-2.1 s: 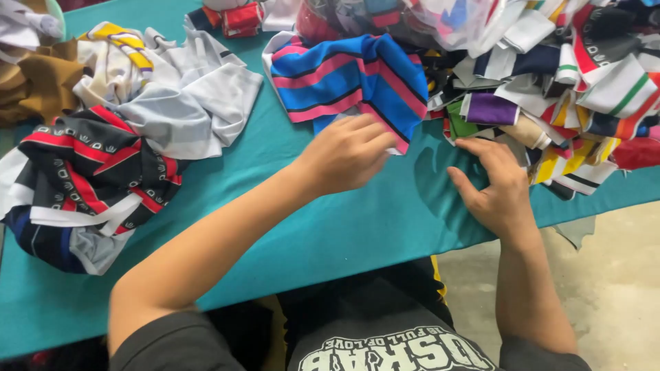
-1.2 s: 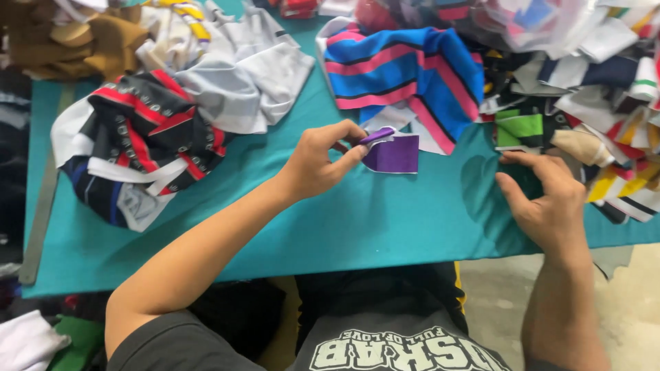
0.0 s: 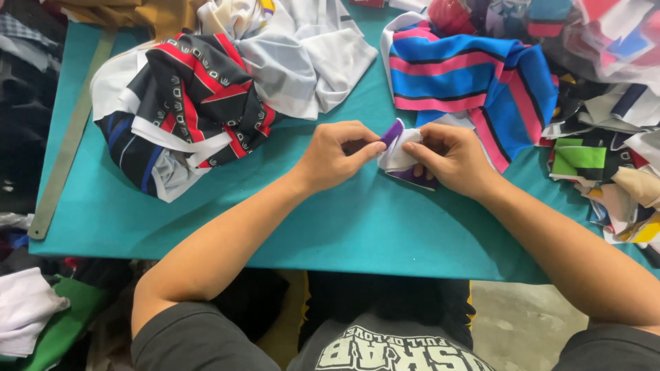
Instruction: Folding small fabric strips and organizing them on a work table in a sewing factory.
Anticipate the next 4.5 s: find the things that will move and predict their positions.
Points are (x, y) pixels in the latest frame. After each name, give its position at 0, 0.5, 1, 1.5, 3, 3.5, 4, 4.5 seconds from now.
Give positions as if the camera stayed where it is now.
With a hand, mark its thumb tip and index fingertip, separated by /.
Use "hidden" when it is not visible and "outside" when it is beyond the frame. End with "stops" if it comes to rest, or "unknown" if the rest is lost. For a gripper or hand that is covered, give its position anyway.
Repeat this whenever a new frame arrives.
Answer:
purple and white fabric strip: (405, 155) (401, 156) (392, 150) (392, 151) (396, 153) (394, 151) (382, 145) (397, 153)
left hand: (381, 145)/(383, 143) (405, 169)/(399, 143) (397, 157)/(387, 149) (393, 161)/(391, 157) (394, 162)/(395, 156) (384, 151)/(390, 144) (394, 173)/(406, 123) (376, 132)/(376, 106)
right hand: (405, 144)/(407, 152) (415, 152)/(400, 140) (404, 160)/(390, 143) (401, 159)/(400, 141) (403, 144)/(406, 146) (402, 153)/(406, 171) (388, 163)/(397, 173) (422, 145)/(421, 163)

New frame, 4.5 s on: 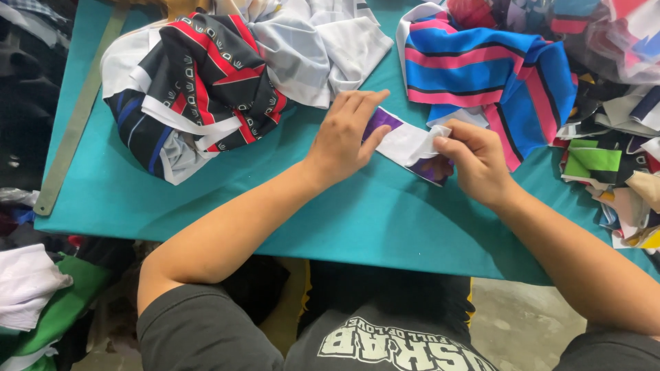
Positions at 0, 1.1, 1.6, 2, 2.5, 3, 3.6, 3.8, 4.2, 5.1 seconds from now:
purple and white fabric strip: (407, 145) (434, 137) (448, 142) (457, 141) (478, 152) (430, 163) (386, 172) (412, 169) (415, 164) (421, 135)
left hand: (387, 123)/(388, 96) (358, 122)/(362, 103) (360, 127)/(365, 104) (365, 134)/(369, 112) (385, 163)/(390, 147) (379, 154)/(388, 149) (383, 146)/(388, 149) (386, 161)/(387, 153) (386, 154)/(391, 146) (379, 134)/(385, 132)
right hand: (434, 137)/(432, 156) (513, 145)/(516, 154) (531, 152)/(536, 148) (546, 143)/(547, 144) (563, 143)/(565, 138) (474, 144)/(468, 144) (394, 165)/(382, 175) (421, 143)/(417, 130) (434, 153)/(431, 139) (458, 131)/(451, 129)

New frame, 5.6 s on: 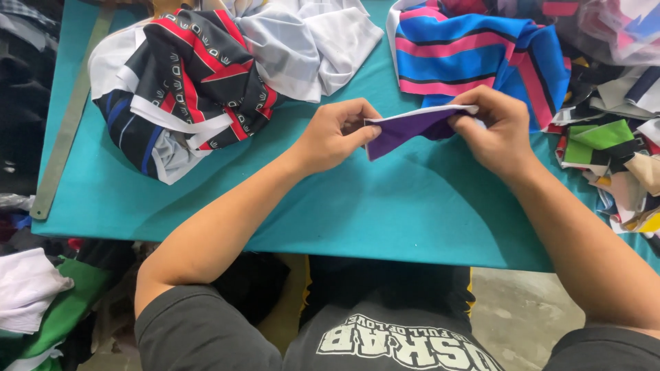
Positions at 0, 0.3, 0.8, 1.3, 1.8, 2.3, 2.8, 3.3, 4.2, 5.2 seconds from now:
purple and white fabric strip: (418, 126) (423, 132) (419, 149) (424, 146) (411, 159) (399, 166) (402, 168) (400, 144) (392, 149) (404, 155)
left hand: (375, 130)/(379, 129) (383, 147)/(392, 132) (393, 163)/(403, 137) (398, 183)/(398, 180) (398, 184)/(395, 181) (392, 145)/(382, 150) (390, 156)/(393, 147) (388, 141)/(396, 133) (383, 151)/(401, 120) (404, 154)/(406, 133)
right hand: (455, 116)/(450, 109) (457, 109)/(453, 103) (445, 117)/(441, 109) (449, 119)/(445, 109) (412, 148)/(409, 136) (389, 185)/(390, 169) (410, 150)/(413, 140) (414, 143)/(420, 134) (410, 147)/(398, 119) (409, 151)/(411, 157)

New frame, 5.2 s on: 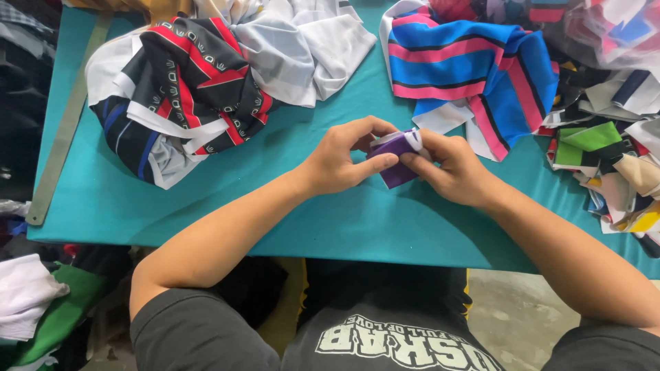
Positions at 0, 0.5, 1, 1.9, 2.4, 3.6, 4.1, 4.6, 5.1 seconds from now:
purple and white fabric strip: (398, 158) (406, 154) (408, 146) (406, 154) (401, 159) (396, 162) (398, 158) (395, 154) (395, 150)
left hand: (398, 156)/(400, 136) (397, 155)/(392, 117) (399, 160)/(400, 117) (396, 149)/(388, 135) (391, 146)/(389, 139) (382, 160)/(390, 153) (384, 144)/(385, 150) (392, 158)/(390, 139) (388, 155)/(388, 142)
right hand: (404, 153)/(405, 159) (406, 155)/(400, 147) (411, 149)/(404, 138) (416, 143)/(404, 138) (408, 148)/(397, 143) (408, 160)/(398, 148) (417, 156)/(400, 157) (399, 159)/(399, 130) (395, 156)/(394, 147)

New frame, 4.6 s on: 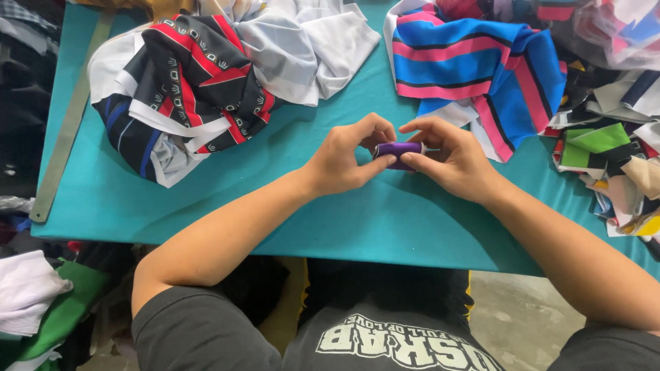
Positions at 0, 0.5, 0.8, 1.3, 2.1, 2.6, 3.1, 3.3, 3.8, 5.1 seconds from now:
purple and white fabric strip: (398, 154) (399, 150) (398, 150) (426, 130) (471, 118) (489, 80) (485, 92) (465, 134) hidden hidden
left hand: (395, 158)/(394, 139) (391, 155)/(392, 142) (398, 159)/(401, 144) (382, 131)/(380, 144) (478, 111)/(489, 113) (477, 89)/(483, 79) (470, 114)/(468, 113) (465, 132)/(458, 131) (470, 123)/(461, 125) (469, 125)/(456, 127)
right hand: (403, 159)/(403, 129) (399, 156)/(398, 146) (403, 154)/(400, 142) (433, 130)/(426, 125) (485, 118)/(500, 112) (513, 83)/(500, 83) (499, 98)/(499, 83) (481, 138)/(473, 124) outside (587, 102)/(590, 99)

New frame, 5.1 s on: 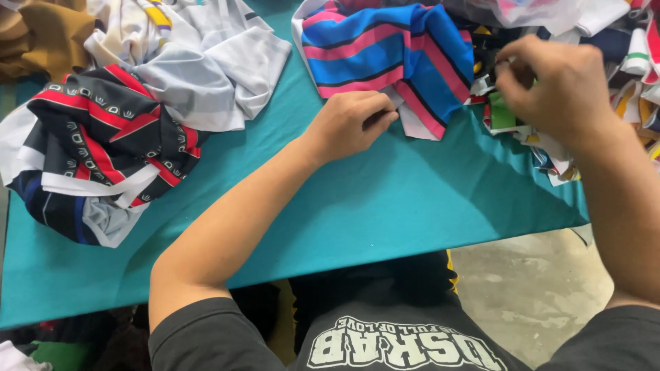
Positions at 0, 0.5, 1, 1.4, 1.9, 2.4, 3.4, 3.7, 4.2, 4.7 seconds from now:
navy and white fabric strip: (603, 45) (581, 57) (557, 69) (345, 130) (323, 80) (332, 134) (338, 128) (345, 124) stops
white fabric strip with green stripe: (636, 54) (636, 54) (623, 93) (535, 127) stops
black and red patterned fabric strip: hidden outside (625, 36) (577, 58) stops
yellow striped fabric strip: (601, 163) (601, 163) (601, 163) (601, 163) (601, 163) (601, 163) (601, 163) (601, 163) (601, 163) (573, 174)
left hand: (392, 114)/(380, 119) (393, 113)/(390, 114) (390, 115)/(386, 114) (371, 139)/(371, 132) (263, 98)/(269, 84) (302, 150)/(302, 149) (321, 129)/(319, 147) (324, 131)/(323, 146) (328, 124)/(306, 131) (516, 193)/(587, 145)
right hand: (501, 63)/(503, 59) (531, 10)/(569, 40) (446, 77)/(469, 81) (358, 116)/(342, 113) (398, 51)/(400, 50) (363, 91)/(358, 93) (367, 136)/(358, 116) (542, 152)/(573, 136) (544, 151)/(555, 146) (563, 174)/(581, 152)

